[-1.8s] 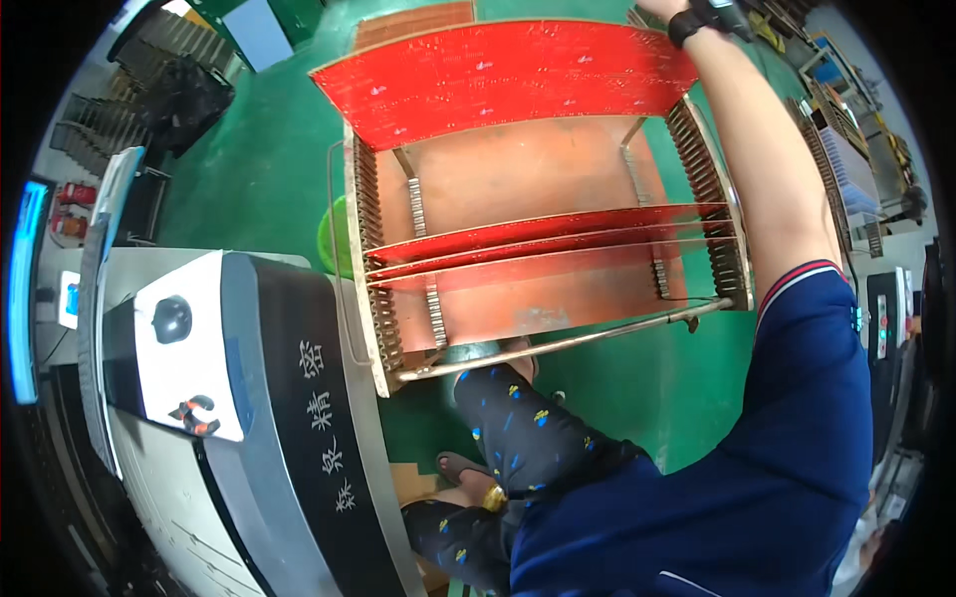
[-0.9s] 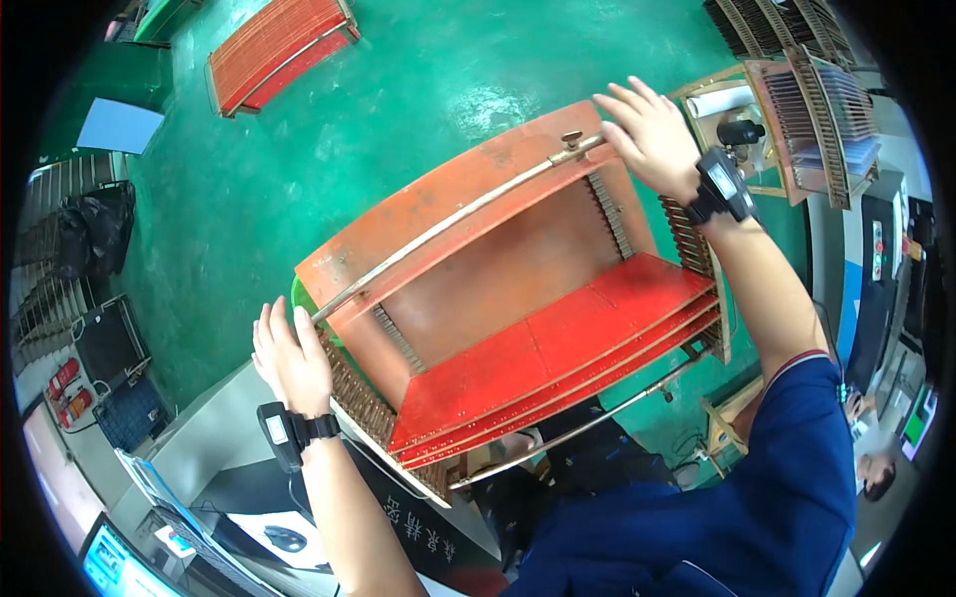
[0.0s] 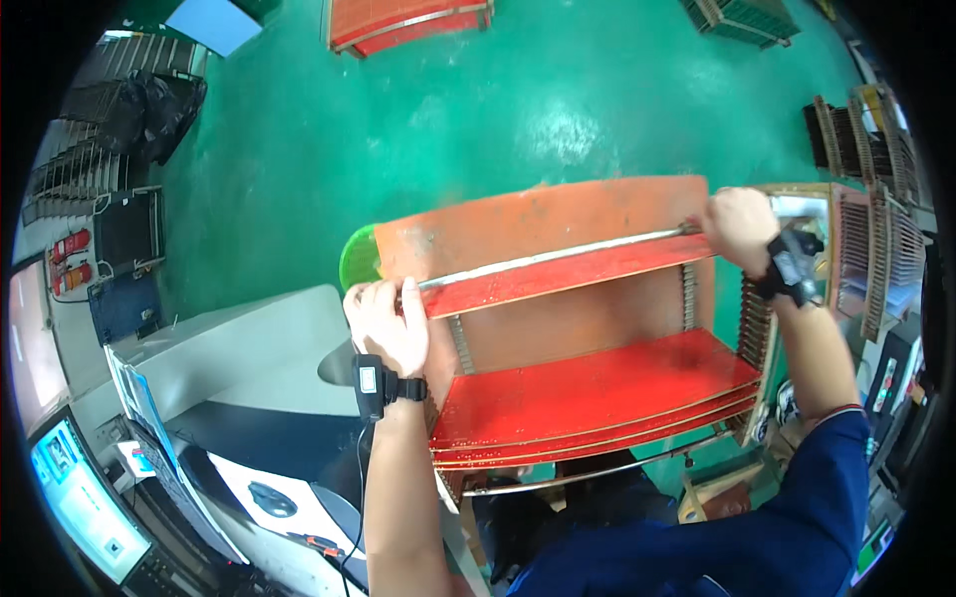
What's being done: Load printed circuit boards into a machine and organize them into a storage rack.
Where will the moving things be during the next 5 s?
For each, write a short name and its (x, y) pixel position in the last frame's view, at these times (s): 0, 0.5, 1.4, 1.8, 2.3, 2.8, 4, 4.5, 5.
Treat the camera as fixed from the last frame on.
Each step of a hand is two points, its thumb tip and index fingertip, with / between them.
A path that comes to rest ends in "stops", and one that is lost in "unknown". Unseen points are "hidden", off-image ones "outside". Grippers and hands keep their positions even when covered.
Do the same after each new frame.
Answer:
red printed circuit board: (565, 272) (584, 265) stops
left hand: (408, 286)/(402, 288) (466, 344)/(446, 330) (513, 440)/(502, 414) (512, 450)/(502, 425) outside/(481, 595) outside outside outside outside
right hand: (698, 217)/(721, 224) (652, 374)/(656, 359) (646, 411)/(648, 399) (650, 429)/(651, 419) (443, 575)/(430, 581) outside/(405, 596) (406, 592)/(399, 587) outside outside

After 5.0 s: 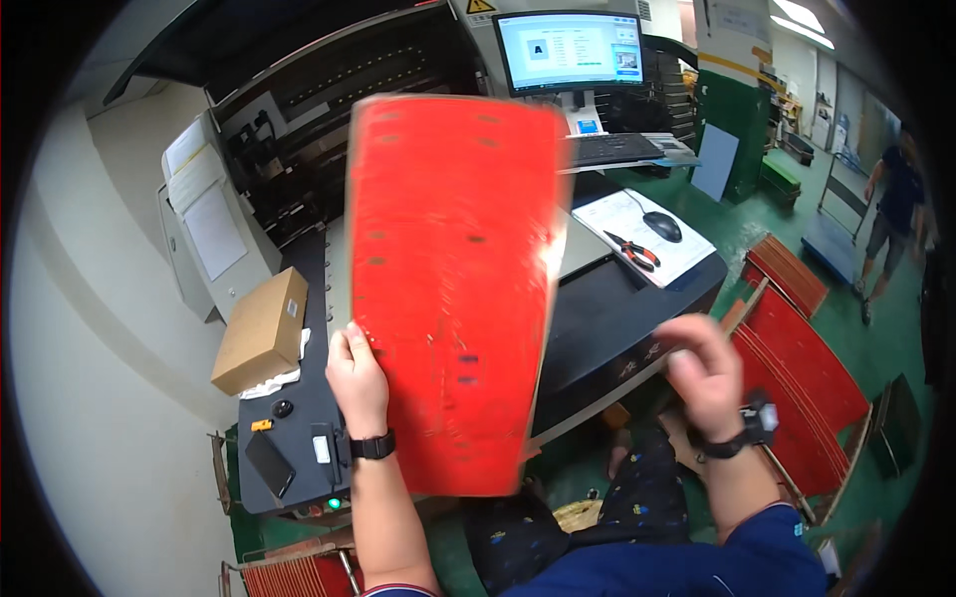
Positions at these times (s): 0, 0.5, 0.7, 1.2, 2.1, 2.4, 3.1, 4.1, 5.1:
red printed circuit board: (451, 291) (486, 343) (537, 327) (463, 289) (357, 257) (359, 257) (374, 238) stops
left hand: (357, 321)/(371, 338) (583, 350)/(568, 343) (545, 330)/(536, 322) (355, 318)/(362, 329) (401, 322)/(401, 341) (391, 324)/(392, 342) (397, 333)/(398, 348) (623, 436)/(610, 429) (631, 443)/(617, 441)
right hand: (678, 364)/(672, 337) (651, 420)/(655, 427) (659, 397)/(653, 411) (561, 293)/(548, 288) (395, 284)/(409, 271) (397, 283)/(406, 260) (526, 422)/(521, 395) (662, 549)/(667, 541) (725, 508)/(721, 515)

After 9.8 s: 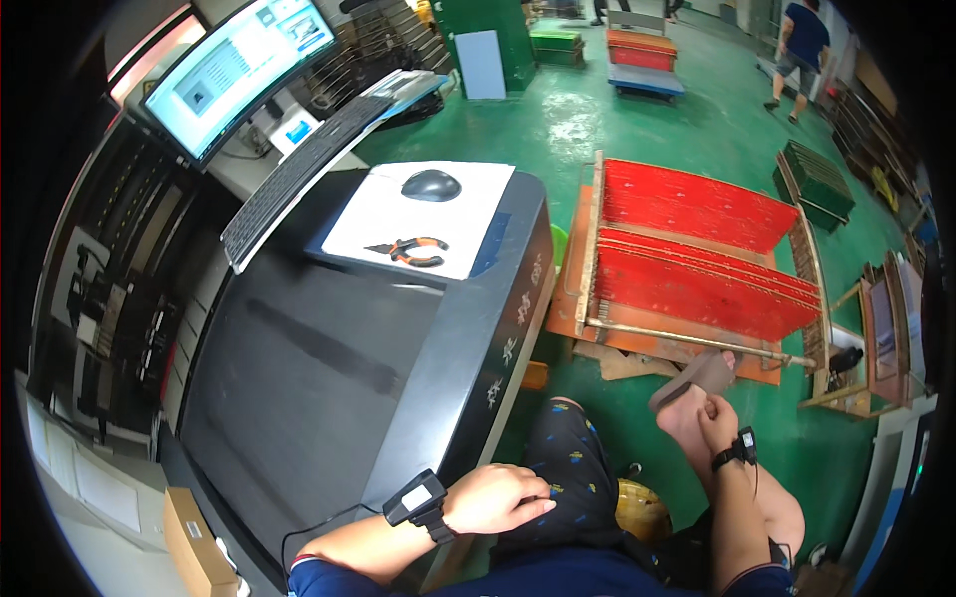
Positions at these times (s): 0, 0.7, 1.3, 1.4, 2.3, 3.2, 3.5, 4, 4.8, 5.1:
left hand: (551, 507)/(543, 500) (532, 497)/(527, 494) (549, 507)/(540, 503) (549, 507)/(539, 504) (538, 499)/(532, 496) (541, 495)/(537, 492) (533, 496)/(529, 493) (545, 507)/(537, 500) (538, 488)/(527, 484) (543, 495)/(531, 485)
right hand: (702, 408)/(707, 401) (698, 410)/(703, 402) (695, 412)/(700, 402) (694, 412)/(699, 402) (700, 411)/(701, 405) (696, 412)/(698, 404) (698, 412)/(700, 403) (698, 413)/(700, 405) (681, 412)/(688, 400) (685, 416)/(690, 401)

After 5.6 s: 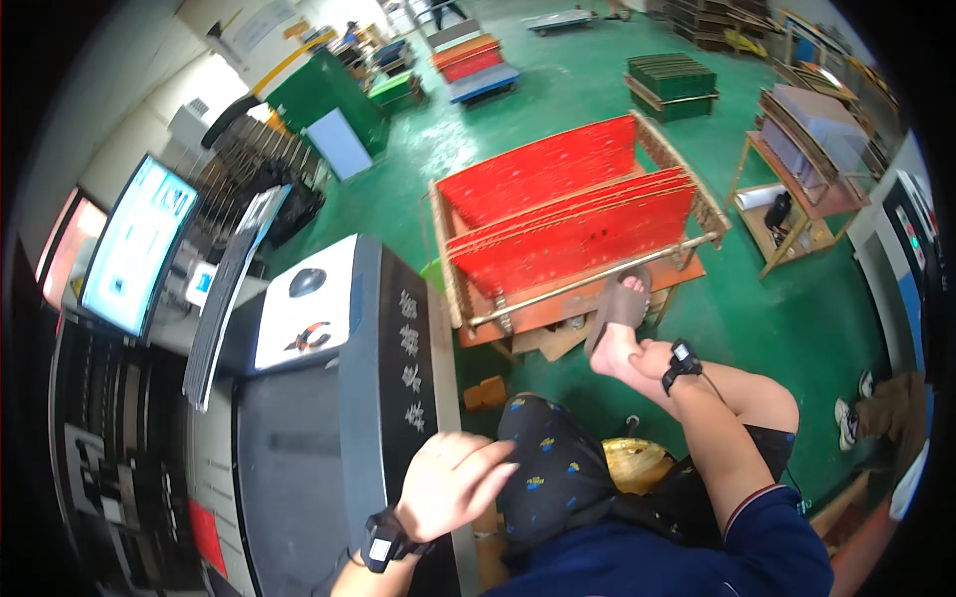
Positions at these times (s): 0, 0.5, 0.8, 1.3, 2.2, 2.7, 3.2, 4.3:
left hand: (511, 473)/(510, 454) outside (524, 501)/(493, 512) (413, 489)/(379, 464) (402, 446)/(365, 431) (360, 484)/(359, 491) outside (358, 592)/(346, 593)
right hand: (633, 356)/(647, 351) (675, 347)/(688, 355) (677, 349)/(687, 357) (648, 433)/(656, 428) (569, 453)/(584, 441) (329, 440)/(328, 436) (335, 452)/(338, 443) (335, 464)/(339, 459)

